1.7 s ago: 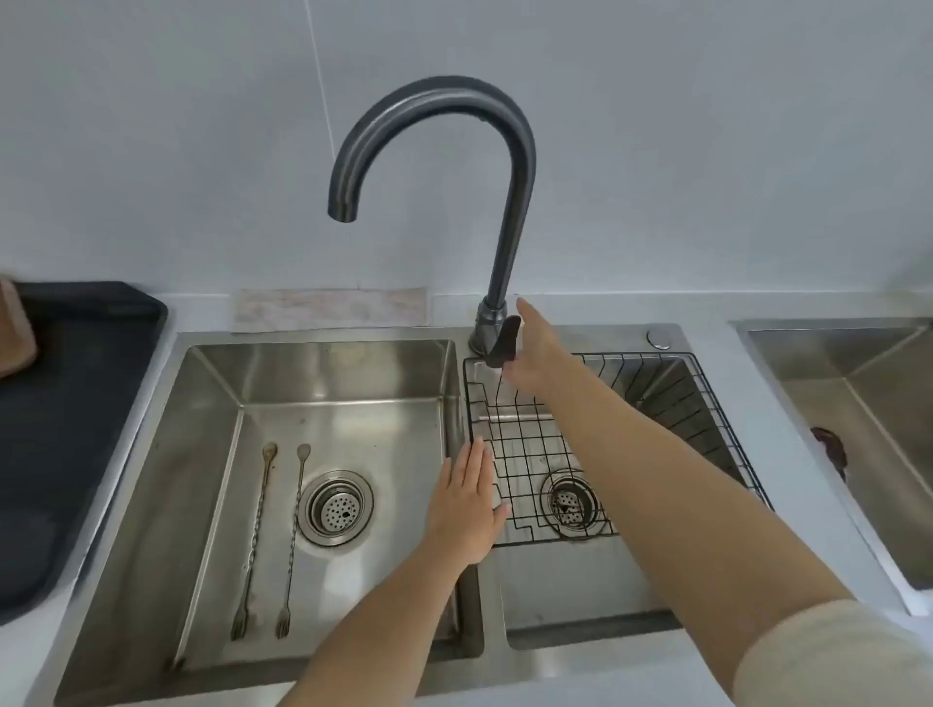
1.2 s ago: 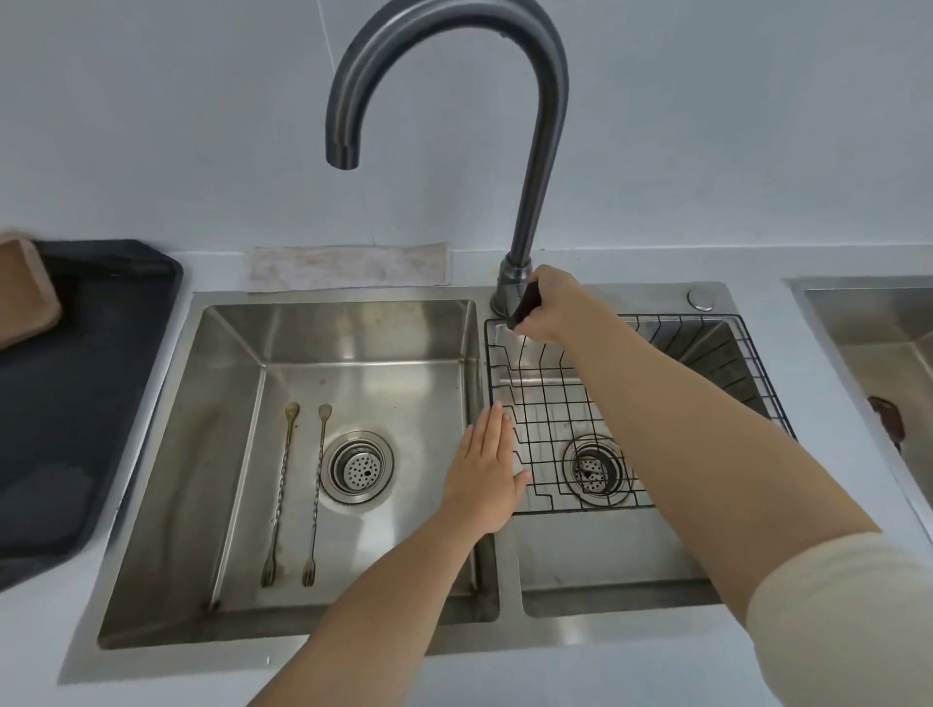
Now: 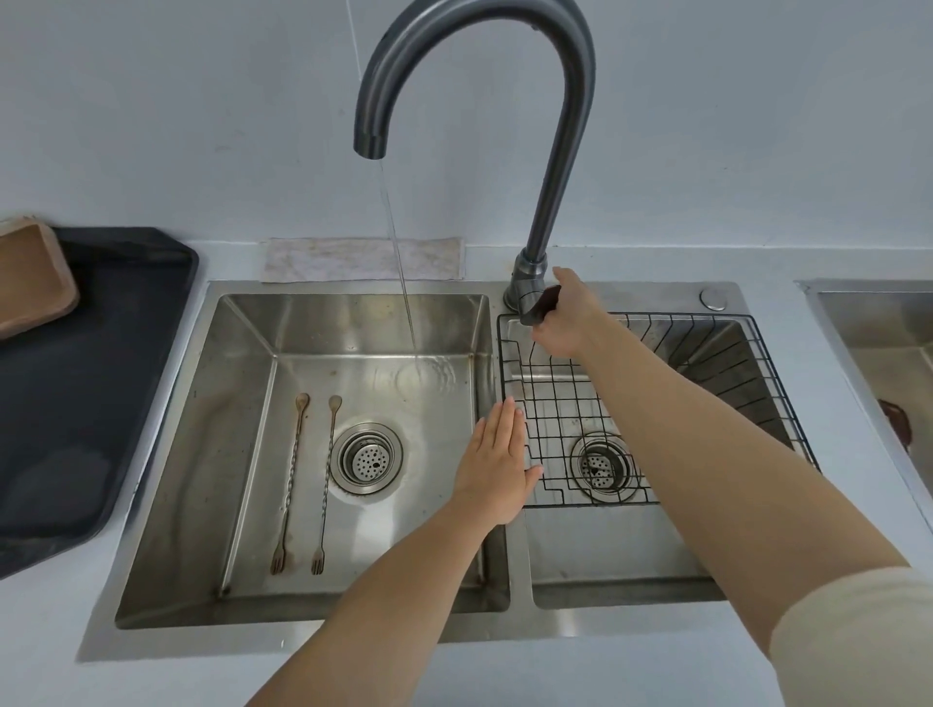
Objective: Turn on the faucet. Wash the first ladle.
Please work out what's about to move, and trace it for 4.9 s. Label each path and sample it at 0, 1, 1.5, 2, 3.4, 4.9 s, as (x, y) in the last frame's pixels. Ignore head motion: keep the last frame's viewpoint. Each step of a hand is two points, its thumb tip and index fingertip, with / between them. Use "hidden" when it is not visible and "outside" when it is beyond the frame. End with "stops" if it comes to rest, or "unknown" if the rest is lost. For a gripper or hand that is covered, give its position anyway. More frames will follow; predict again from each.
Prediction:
dark faucet lever handle: (541, 305) (559, 308) stops
long twisted metal bar spoon: (327, 485) (327, 485) (327, 476) (324, 455) (365, 379) (380, 320)
left hand: (538, 458)/(517, 402) (319, 489)/(317, 488) (326, 493)/(325, 498) (325, 472)/(325, 473) (369, 409)/(369, 416) (375, 354)/(388, 356)
right hand: (547, 270)/(530, 285) (364, 450)/(353, 450) (334, 472)/(331, 468) (329, 449)/(327, 446) (385, 271)/(383, 258) (377, 260)/(369, 260)

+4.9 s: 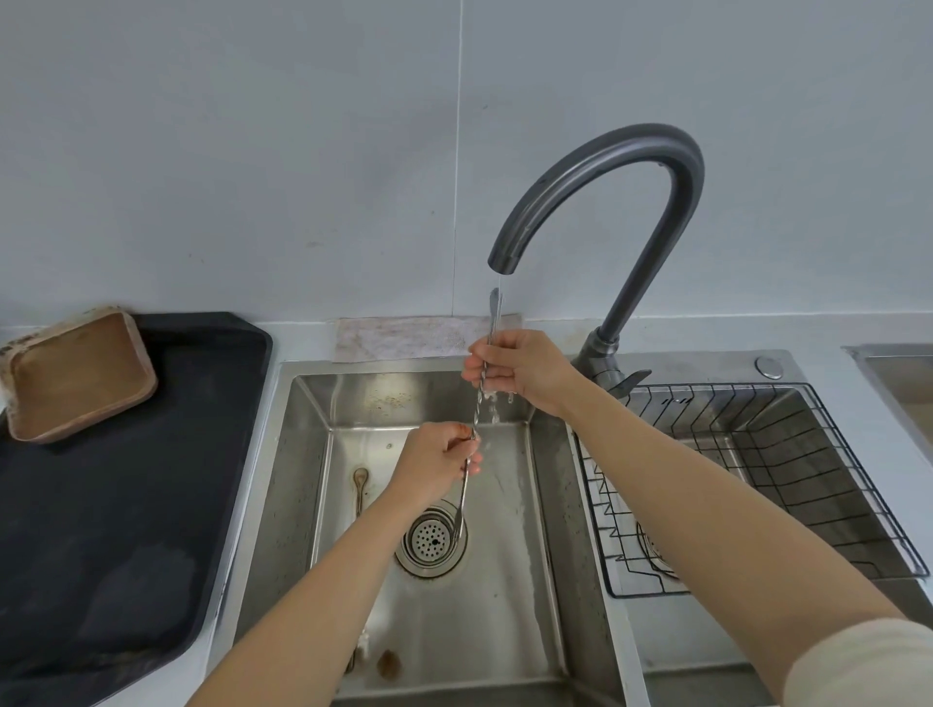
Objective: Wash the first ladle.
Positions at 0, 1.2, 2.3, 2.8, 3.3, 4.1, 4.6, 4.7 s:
long twisted metal bar spoon: (478, 408) (491, 347) (531, 269) (522, 249) (543, 239) (549, 242) (484, 326) (482, 341)
left hand: (468, 440)/(481, 442) (491, 387)/(502, 388) (523, 336)/(537, 351) (505, 313)/(524, 327) (497, 311)/(502, 346) (504, 355)/(508, 343) (471, 434)/(470, 435) (469, 461)/(469, 459)
right hand: (474, 350)/(469, 352) (480, 345)/(475, 339) (517, 253)/(534, 257) (506, 269)/(494, 266) (525, 245)/(526, 242) (534, 264)/(516, 254) (471, 336)/(454, 345) (471, 341)/(457, 347)

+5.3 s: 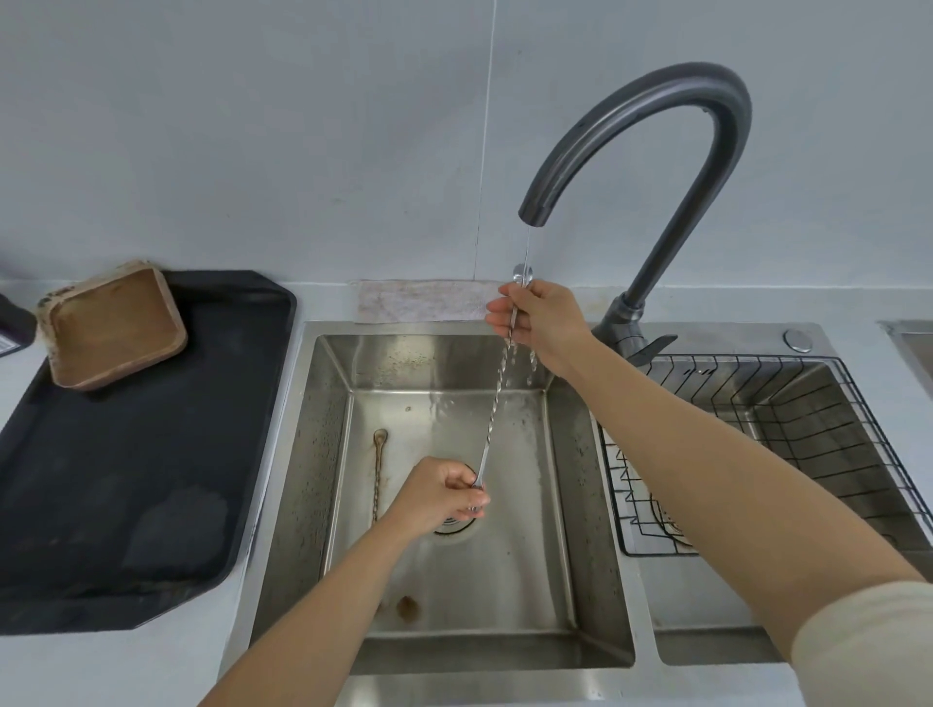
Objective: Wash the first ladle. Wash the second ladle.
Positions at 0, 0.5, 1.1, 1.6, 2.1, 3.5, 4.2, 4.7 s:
long twisted metal bar spoon: (500, 386) (501, 408) (519, 441) (524, 513) (534, 523) stops
long twisted metal bar spoon: (376, 503) (376, 503) (376, 503) (376, 503) (376, 503) (323, 478) (433, 423) (485, 416)
left hand: (485, 499)/(484, 497) (497, 515)/(497, 519) (507, 537)/(503, 549) (525, 595)/(510, 586) (524, 586)/(510, 581) (378, 516)/(372, 523) (460, 467)/(472, 471) (478, 446)/(492, 458)
right hand: (508, 285)/(500, 295) (506, 300)/(495, 301) (528, 459)/(516, 458) (532, 525)/(524, 531) (542, 526)/(537, 530) (372, 488)/(374, 491) (482, 430)/(475, 437) (504, 379)/(518, 351)

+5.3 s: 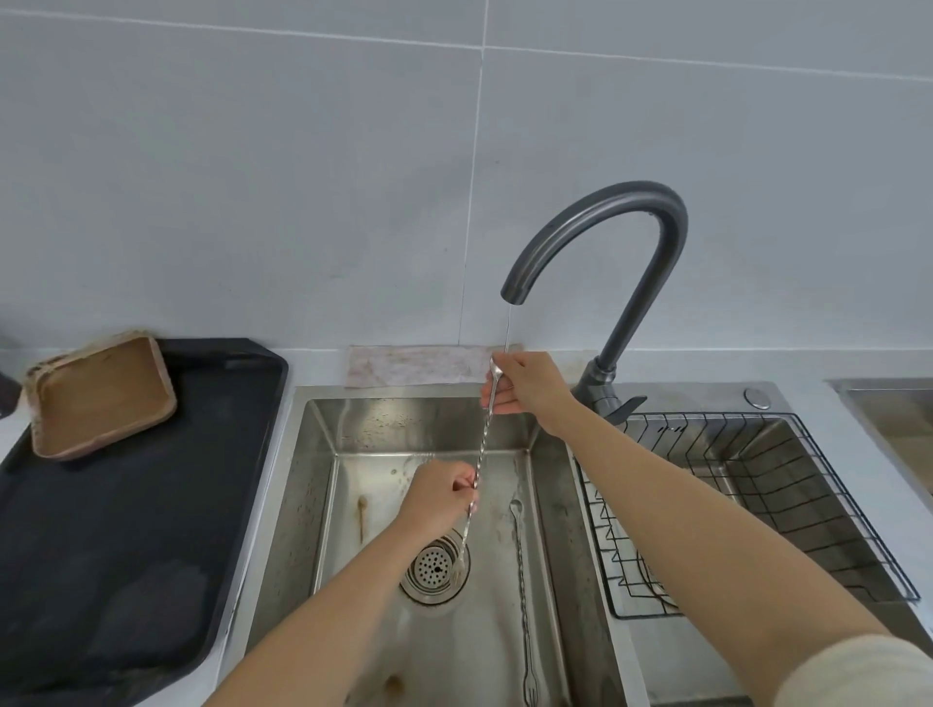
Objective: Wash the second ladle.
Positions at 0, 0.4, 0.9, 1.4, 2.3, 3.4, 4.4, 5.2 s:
long twisted metal bar spoon: (481, 459) (483, 444) (486, 422) (493, 407) (500, 370) (515, 323) (527, 287) (526, 292)
left hand: (468, 492)/(480, 498) (472, 480)/(482, 472) (474, 455)/(484, 450) (486, 434)/(490, 430) (498, 406)/(504, 409) (503, 367)/(513, 375) (494, 371)/(504, 379) (511, 371)/(513, 374)
right hand: (493, 354)/(486, 377) (490, 344)/(493, 359) (489, 361)/(486, 370) (492, 369)/(488, 376) (492, 355)/(489, 355) (509, 335)/(497, 328) (524, 295)/(509, 287) (528, 290)/(508, 274)

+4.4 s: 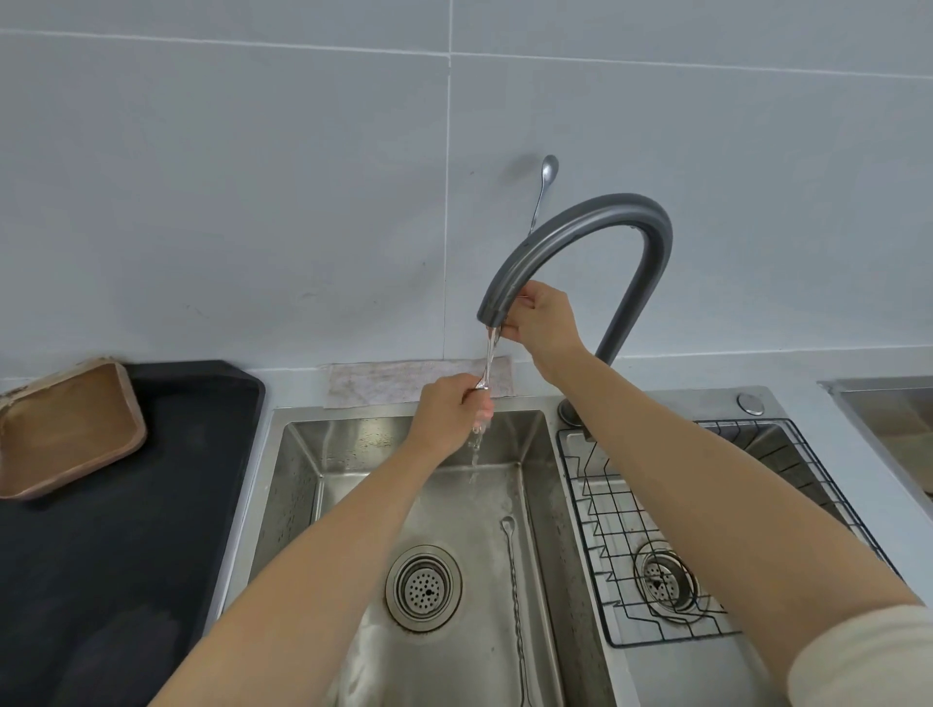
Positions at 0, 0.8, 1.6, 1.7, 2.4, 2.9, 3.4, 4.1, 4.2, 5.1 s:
long twisted metal bar spoon: (509, 302) (504, 315) (471, 446) (470, 461) (460, 521) (463, 534) (486, 540) (517, 580) (517, 584) (494, 606)
left hand: (477, 391)/(488, 399) (494, 391)/(496, 394) (473, 506)/(477, 506) (471, 526)/(473, 524) (461, 584)/(460, 580) (476, 481)/(483, 490) (486, 485)/(490, 491) (495, 512)/(501, 523) (498, 519)/(498, 528) (483, 621)/(491, 615)
right hand: (505, 310)/(489, 302) (509, 306)/(488, 289) (476, 400)/(461, 411) (477, 404)/(461, 414) (481, 367)/(473, 371) (481, 370)/(475, 380) (487, 385)/(479, 388) (496, 413)/(491, 399) (498, 421)/(498, 408) (494, 605)/(488, 589)

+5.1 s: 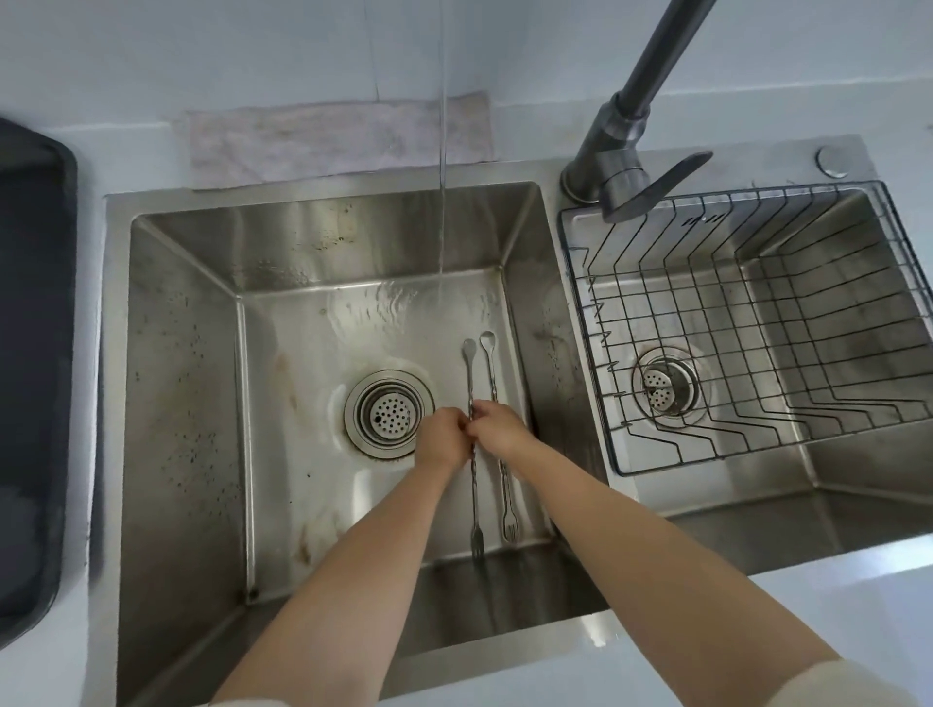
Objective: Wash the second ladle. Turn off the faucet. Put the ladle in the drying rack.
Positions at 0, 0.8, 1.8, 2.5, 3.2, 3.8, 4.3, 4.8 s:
dark faucet lever handle: (656, 188) (656, 188) (663, 161) (655, 178) stops
long twisted metal bar spoon: (472, 448) hidden hidden hidden (410, 518) hidden hidden hidden
left hand: (461, 444)/(471, 437) (574, 391)/(543, 326) (626, 427)/(595, 341) (473, 474)/(464, 472) (470, 469)/(472, 470) (444, 418)/(453, 407) (468, 376)/(472, 371) (640, 291)/(637, 304)
right hand: (473, 429)/(466, 411) (630, 233)/(611, 240) (752, 87)/(662, 129) (485, 408)/(479, 419) (472, 431)/(472, 435) (457, 368)/(467, 385) (498, 328)/(496, 339) (706, 273)/(714, 276)

